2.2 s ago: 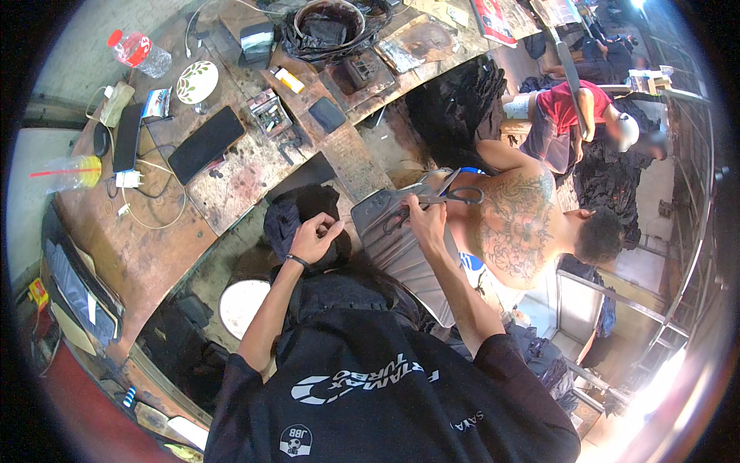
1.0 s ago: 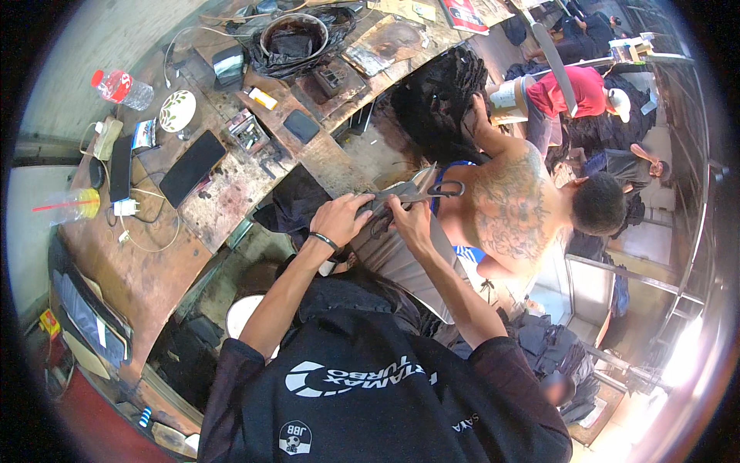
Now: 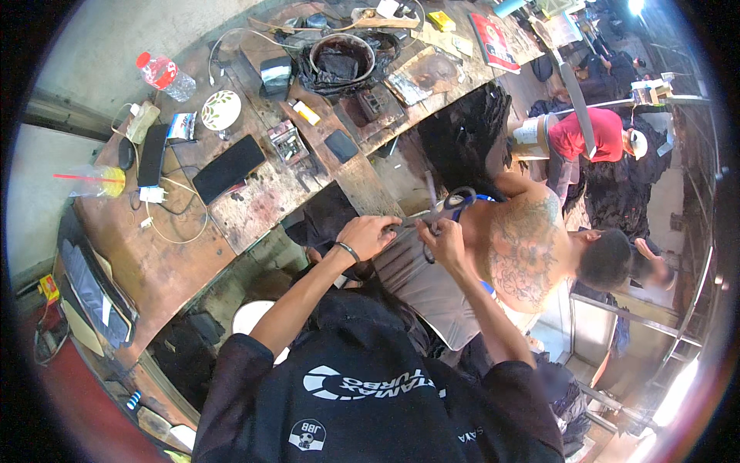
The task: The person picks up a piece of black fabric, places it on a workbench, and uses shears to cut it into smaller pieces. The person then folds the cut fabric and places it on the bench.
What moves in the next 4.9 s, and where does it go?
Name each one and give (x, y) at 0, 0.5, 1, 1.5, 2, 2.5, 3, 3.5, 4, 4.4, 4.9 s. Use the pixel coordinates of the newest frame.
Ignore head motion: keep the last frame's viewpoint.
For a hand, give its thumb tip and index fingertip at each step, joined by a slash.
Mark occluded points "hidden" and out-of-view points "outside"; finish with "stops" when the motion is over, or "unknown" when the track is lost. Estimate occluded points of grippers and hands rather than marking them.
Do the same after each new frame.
large black-handled shears: (432, 214) (427, 244) (434, 235) (433, 218) (430, 246) (432, 229) (431, 218) (437, 263) (399, 301) (411, 309) (409, 305)
black fabric trousers: (324, 222) (327, 218) (326, 218) (324, 218) (321, 219) (325, 217) (325, 217) (329, 219) (332, 220) (340, 254) (342, 249)
left hand: (395, 234)/(399, 220) (394, 235)/(396, 222) (393, 235)/(396, 221) (393, 234)/(397, 221) (393, 234)/(396, 221) (395, 230)/(398, 220) (394, 230)/(396, 221) (395, 227)/(395, 221) (392, 217)/(383, 212) stops
right hand: (417, 224)/(420, 228) (411, 234)/(411, 242) (418, 227)/(414, 234) (418, 217)/(420, 222) (417, 239)/(413, 232) (416, 224)/(415, 235) (411, 221)/(414, 229) (416, 248)/(419, 237) (392, 284)/(393, 281) (401, 294)/(397, 290) (401, 289)/(394, 286)

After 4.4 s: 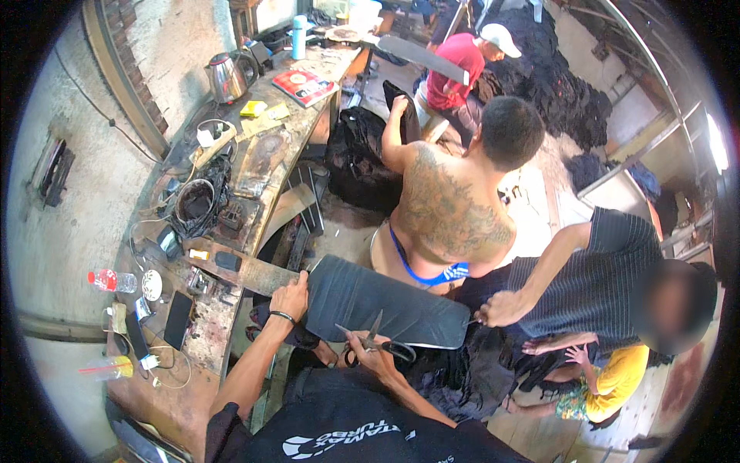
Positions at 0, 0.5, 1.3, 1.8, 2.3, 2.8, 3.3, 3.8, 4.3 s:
large black-handled shears: (370, 343) (367, 340) (357, 326) (356, 318) (361, 312) (354, 315) (332, 297) (346, 286) (346, 292)
black fabric trousers: (291, 336) (293, 331) (288, 323) (280, 322) (276, 328) (269, 324) (262, 323) (264, 313) (264, 315)
left hand: (303, 287)/(302, 276) (309, 287)/(301, 281) (317, 290)/(312, 284) (320, 286)/(313, 286) (279, 286)/(277, 289) (251, 300)/(242, 298) (303, 303)/(294, 294) (309, 300)/(306, 297) (308, 310)/(299, 293)
right hand: (347, 337)/(348, 336) (347, 333)/(346, 333) (342, 313)/(335, 319) (341, 303)/(336, 309) (346, 298)/(341, 303) (337, 303)/(334, 312) (319, 291)/(326, 300) (329, 286)/(341, 298) (332, 293)/(343, 305)

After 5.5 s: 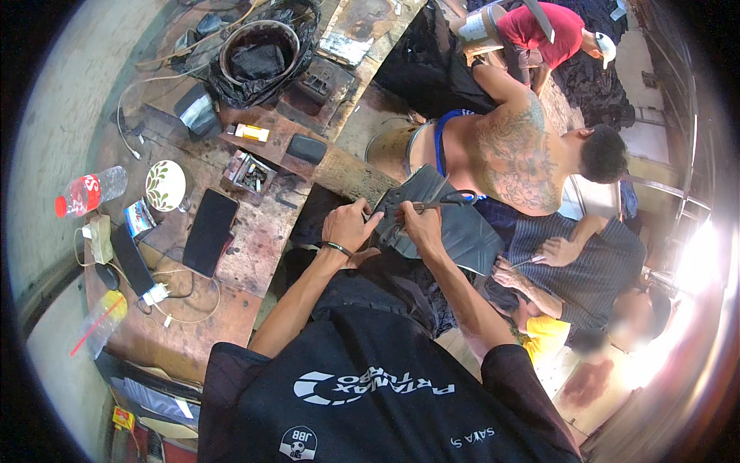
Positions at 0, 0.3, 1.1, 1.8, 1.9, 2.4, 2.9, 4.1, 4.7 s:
large black-handled shears: (420, 206) (419, 202) (416, 203) (422, 233) (417, 247) (402, 298) (440, 346) (458, 395) (390, 450)
black fabric trousers: (316, 226) (315, 226) (316, 216) (318, 216) (316, 212) (327, 234) (416, 319) (467, 385) (470, 410)
left hand: (382, 215)/(365, 215) (382, 215)/(366, 216) (384, 215)/(374, 198) (383, 210)/(381, 203) (381, 209)/(377, 202) (364, 257)/(360, 250) (421, 340)/(417, 333) (463, 392)/(461, 388) (475, 408)/(473, 406)
right hand: (405, 204)/(402, 213) (405, 201)/(404, 212) (401, 201)/(402, 213) (402, 230)/(404, 233) (400, 240)/(397, 245) (390, 294)/(393, 296) (439, 344)/(432, 339) (453, 402)/(449, 397) (390, 452)/(386, 456)

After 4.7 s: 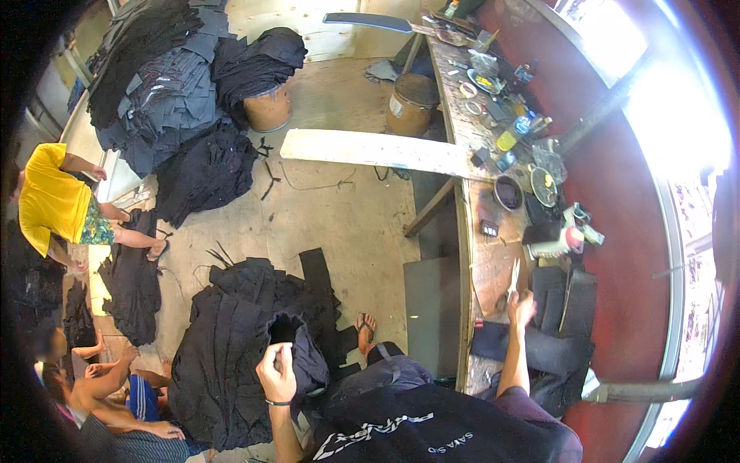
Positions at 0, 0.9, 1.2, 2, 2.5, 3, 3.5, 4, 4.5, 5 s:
black fabric trousers: (298, 353) (222, 178) (219, 155) (275, 92) (300, 65) outside (258, 79) hidden hidden hidden
left hand: (286, 346)/(288, 348) (223, 201)/(213, 193) (205, 164)/(196, 163) (270, 82)/(271, 74) (245, 114)/(241, 116) (207, 164)/(209, 173) (246, 132)/(248, 139) (338, 165)/(348, 174) (356, 179)/(374, 184) (362, 170)/(370, 171)
right hand: (515, 294)/(526, 291) (232, 195)/(234, 190) (247, 142)/(253, 138) (268, 111)/(282, 108) (307, 46)/(322, 54) outside (281, 59)/(284, 54) (197, 163)/(197, 165) (283, 211)/(280, 222) (231, 308)/(228, 310)

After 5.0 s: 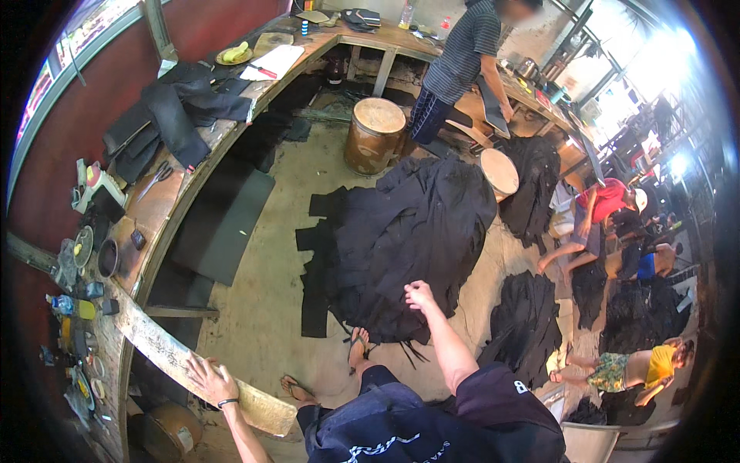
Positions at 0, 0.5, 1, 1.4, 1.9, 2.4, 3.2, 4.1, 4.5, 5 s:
dark gray ridged, tapered board: (493, 106) (493, 106) (493, 106) (493, 106) (493, 106) (493, 106) (493, 106) (434, 112) (355, 152) (274, 213)
dark padded board with wooden edge: (136, 119) (136, 119) (136, 119) (136, 119) (136, 119) (163, 111) (338, 97) (462, 114) (451, 73) (468, 74)
black jeans with paper tags: (191, 102) (191, 102) (191, 102) (182, 105) (184, 120) (193, 142) (191, 137) stops
left hand: (219, 369)/(212, 363) (219, 367)/(212, 362) (132, 172)/(131, 174) (127, 157)/(128, 169) (155, 115)/(138, 117) (193, 138)/(182, 131) (207, 136)/(206, 131) (420, 67)/(422, 77) (323, 119)/(329, 122) (260, 208)/(259, 205)
right hand: (403, 283)/(407, 283) (374, 231)/(372, 229) (290, 244)/(293, 238) (177, 106)/(188, 90) (187, 123)/(186, 121) (208, 77)/(211, 85) (420, 129)/(421, 139) (460, 130)/(466, 148) (440, 83)/(465, 85) (423, 129)/(423, 135)

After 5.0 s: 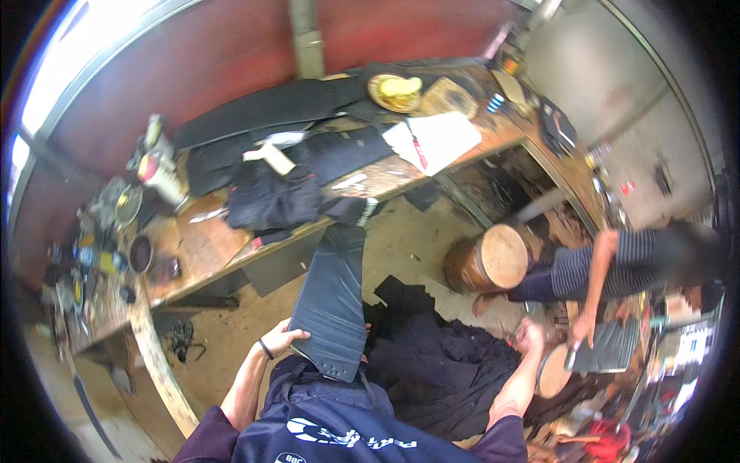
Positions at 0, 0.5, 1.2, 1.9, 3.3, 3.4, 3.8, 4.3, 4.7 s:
dark gray ridged, tapered board: (332, 303) (290, 346) (300, 349) (300, 378) (211, 386) (207, 388) (200, 387) stops
left hand: (306, 338)/(310, 324) (272, 379)/(273, 369) (277, 382)/(279, 370) (251, 403)/(258, 387) (169, 398)/(177, 388) (164, 385)/(171, 375) (151, 343)/(157, 339) (145, 334)/(149, 333) (143, 339)/(144, 335)
right hand: (526, 321)/(522, 327) (460, 375)/(482, 367) (350, 374)/(354, 378) (301, 398)/(309, 377) (188, 387)/(202, 378) (188, 386)/(201, 377) (193, 399)/(201, 386) (203, 406)/(209, 397) (202, 408)/(211, 398)

